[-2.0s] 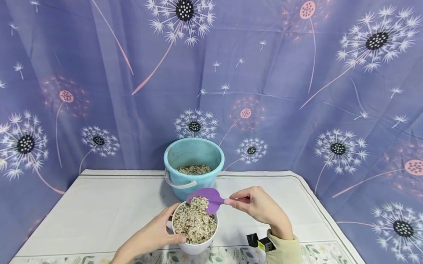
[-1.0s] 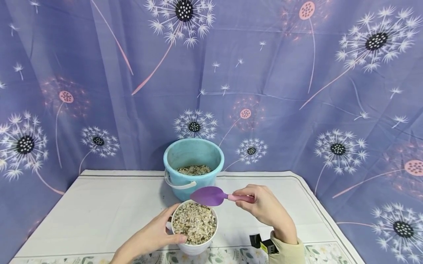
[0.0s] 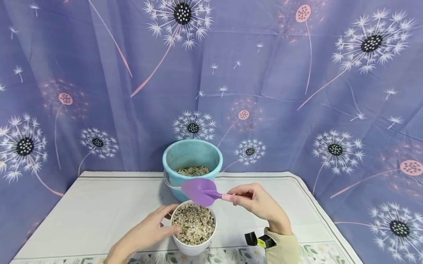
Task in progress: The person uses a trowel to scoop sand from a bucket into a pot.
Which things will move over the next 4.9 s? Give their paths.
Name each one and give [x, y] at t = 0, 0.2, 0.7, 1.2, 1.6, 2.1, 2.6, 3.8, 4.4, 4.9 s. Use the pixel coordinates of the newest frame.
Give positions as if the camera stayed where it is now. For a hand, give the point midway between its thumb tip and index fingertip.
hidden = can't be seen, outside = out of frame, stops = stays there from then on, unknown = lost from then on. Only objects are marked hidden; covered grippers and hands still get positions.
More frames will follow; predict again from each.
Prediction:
purple trowel with pink handle: [213, 194] [210, 184] [209, 161] [208, 158] [205, 157] [205, 165] [200, 167] [196, 171] [201, 160] [204, 158]
left hand: [182, 214] [174, 196] [162, 163] [168, 159] [169, 160] [168, 159] stops
right hand: [231, 198] [228, 190] [220, 168] [219, 156] [216, 154] [210, 156] [208, 161] [206, 171] [212, 162] [215, 161]

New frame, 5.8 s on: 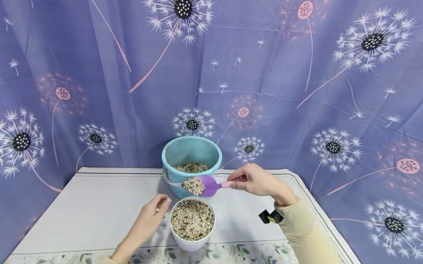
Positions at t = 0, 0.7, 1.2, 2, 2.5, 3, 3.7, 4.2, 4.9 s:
purple trowel with pink handle: [215, 186] [216, 204] [222, 204] [223, 203] [217, 200] [221, 200] [228, 204] [218, 195] [222, 191]
left hand: [173, 198] [181, 205] [181, 207] [181, 216] stops
right hand: [229, 187] [231, 206] [237, 205] [237, 206] [233, 203] [237, 204] [244, 210] [235, 201] [238, 195]

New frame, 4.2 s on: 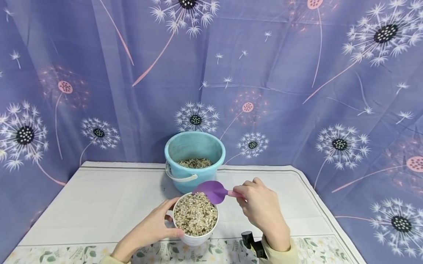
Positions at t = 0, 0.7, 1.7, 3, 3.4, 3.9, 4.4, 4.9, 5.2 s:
purple trowel with pink handle: [222, 192] [226, 188] [224, 179] [210, 149] [206, 151] [203, 152] [199, 159] [201, 163] [200, 163]
left hand: [186, 213] [186, 213] [186, 212] [166, 153] [171, 150] stops
right hand: [239, 198] [242, 192] [242, 186] [221, 151] [214, 152] [210, 150] [208, 151] [209, 163] [210, 164]

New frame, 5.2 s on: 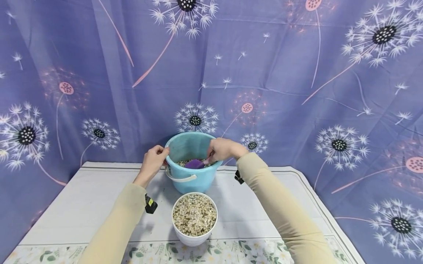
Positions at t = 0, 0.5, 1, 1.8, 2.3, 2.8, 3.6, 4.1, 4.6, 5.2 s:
purple trowel with pink handle: [200, 164] [201, 158] [207, 153] [220, 170] [218, 197] [213, 207] [211, 205] [213, 208] [217, 211] [221, 204]
left hand: [170, 151] [171, 151] [169, 151] [180, 201] [185, 212] stops
right hand: [209, 164] [212, 157] [218, 155] [236, 172] [232, 200] [226, 208] [229, 212] [227, 212] [236, 214] [240, 206]

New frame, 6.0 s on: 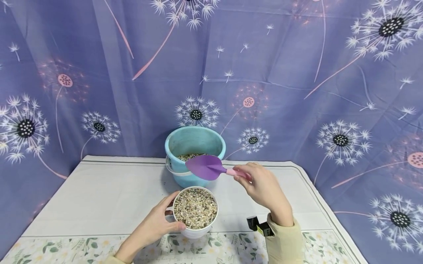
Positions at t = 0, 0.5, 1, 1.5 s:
purple trowel with pink handle: [219, 169] [211, 151] [205, 148] [200, 153]
right hand: [236, 174] [225, 154] [215, 148] [209, 152]

